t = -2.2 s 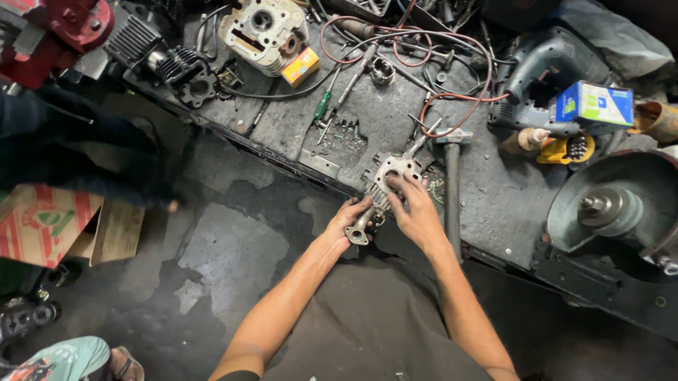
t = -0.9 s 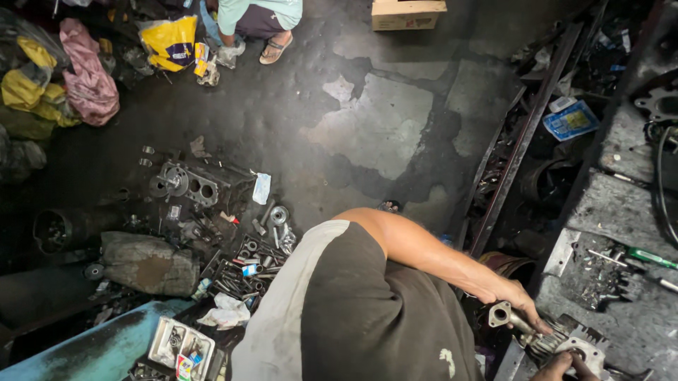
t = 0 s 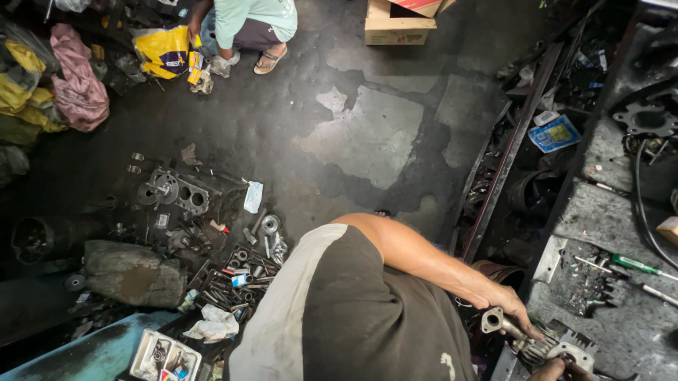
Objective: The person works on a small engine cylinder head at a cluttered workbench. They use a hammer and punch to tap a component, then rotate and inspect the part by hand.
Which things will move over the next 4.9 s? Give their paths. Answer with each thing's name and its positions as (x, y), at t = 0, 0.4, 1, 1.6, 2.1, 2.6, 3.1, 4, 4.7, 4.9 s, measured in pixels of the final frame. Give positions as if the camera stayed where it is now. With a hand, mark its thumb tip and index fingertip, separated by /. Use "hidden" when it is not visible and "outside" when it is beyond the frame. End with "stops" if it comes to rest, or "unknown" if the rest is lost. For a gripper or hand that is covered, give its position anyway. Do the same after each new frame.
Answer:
left hand: (540, 340)/(526, 339) (544, 341)/(538, 345) (550, 348)/(564, 360) (546, 344)/(528, 347) (545, 344)/(542, 351) (549, 346)/(546, 350) (550, 346)/(536, 350) (542, 344)/(544, 350) (539, 341)/(530, 346) (536, 340)/(535, 346)
right hand: (580, 348)/(589, 353) (584, 348)/(594, 354) (593, 355)/(604, 362) (583, 371)/outside (586, 375)/outside (588, 371)/outside (581, 376)/outside (583, 380)/outside (569, 371)/(580, 380) (564, 376)/outside

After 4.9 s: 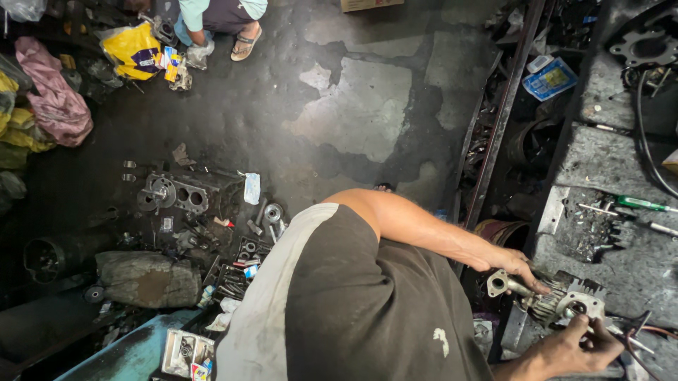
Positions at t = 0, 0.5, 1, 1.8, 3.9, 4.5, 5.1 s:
small finned cylinder head with flanged intake pipe: (568, 302) (567, 303) (563, 309) (546, 300) stops
left hand: (546, 292)/(545, 299) (548, 296)/(535, 296) (541, 295)/(530, 293) (508, 276)/(500, 267) (515, 281)/(513, 277) (511, 277)/(503, 263) (510, 277)/(503, 262)
right hand: (577, 323)/(590, 329) (562, 321)/(569, 316) (559, 324)/(566, 321) (546, 312)/(571, 317) unknown

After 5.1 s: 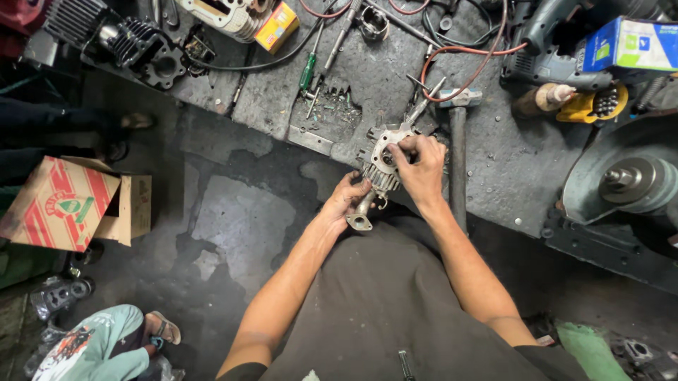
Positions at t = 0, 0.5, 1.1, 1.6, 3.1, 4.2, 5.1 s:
small finned cylinder head with flanged intake pipe: (387, 159) (385, 160) (385, 160) (384, 154) (394, 156) (394, 158) (344, 119)
left hand: (368, 181)/(363, 172) (368, 182)/(364, 172) (367, 180)/(362, 170) (368, 178)/(366, 167) (365, 170)/(368, 168) (360, 179)/(368, 184) (397, 76)/(399, 64)
right hand: (391, 148)/(404, 148) (395, 152)/(401, 151) (396, 152)/(403, 150) (384, 161)/(388, 156) (646, 76)/(661, 77) (399, 134)/(412, 108) (386, 189)/(381, 179)

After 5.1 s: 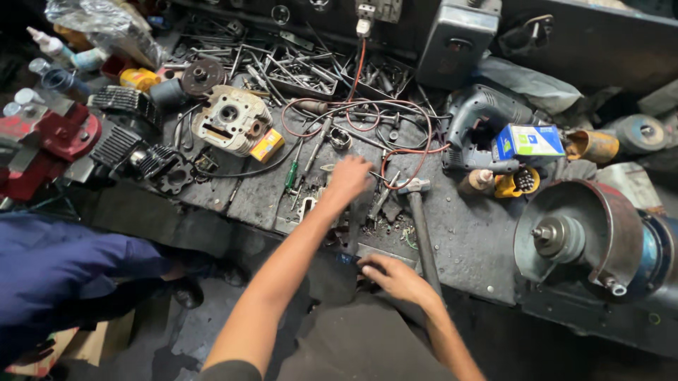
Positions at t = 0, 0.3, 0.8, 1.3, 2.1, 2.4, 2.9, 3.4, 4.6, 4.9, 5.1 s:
small finned cylinder head with flanged intake pipe: (315, 208) (315, 208) (315, 208) (323, 215) (339, 219) (351, 216) (350, 216) (348, 217) (347, 220) stops
left hand: (366, 179)/(366, 170) (378, 175)/(380, 173) (389, 247)/(382, 245) (309, 200)/(298, 194) (322, 211)/(318, 203) (341, 209)/(338, 200) (343, 247)/(336, 248) (346, 242)/(341, 242) stops
right hand: (364, 271)/(360, 263) (378, 259)/(372, 252) (394, 235)/(390, 229) (378, 243)/(375, 240) (404, 238)/(409, 238) (367, 212)/(374, 210) (359, 221)/(367, 217) (356, 231)/(360, 218) stops

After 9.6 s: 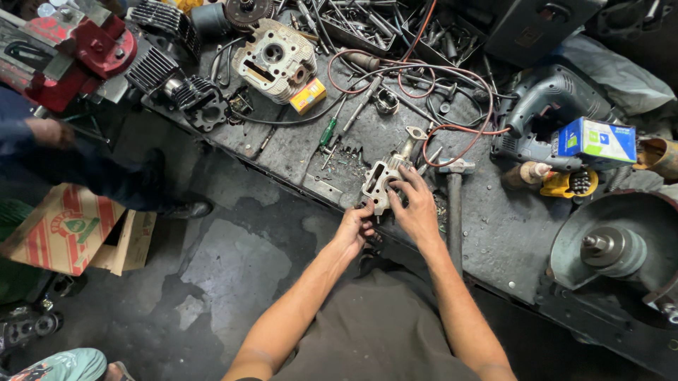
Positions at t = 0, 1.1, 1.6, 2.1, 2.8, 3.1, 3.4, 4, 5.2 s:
right hand: (391, 194)/(393, 185) (424, 158)/(431, 150) (396, 183)/(406, 179) (390, 194)/(396, 189) (387, 192)/(395, 184) (404, 174)/(411, 167) (512, 109)/(514, 101) (393, 182)/(403, 180) (393, 197)/(397, 187)

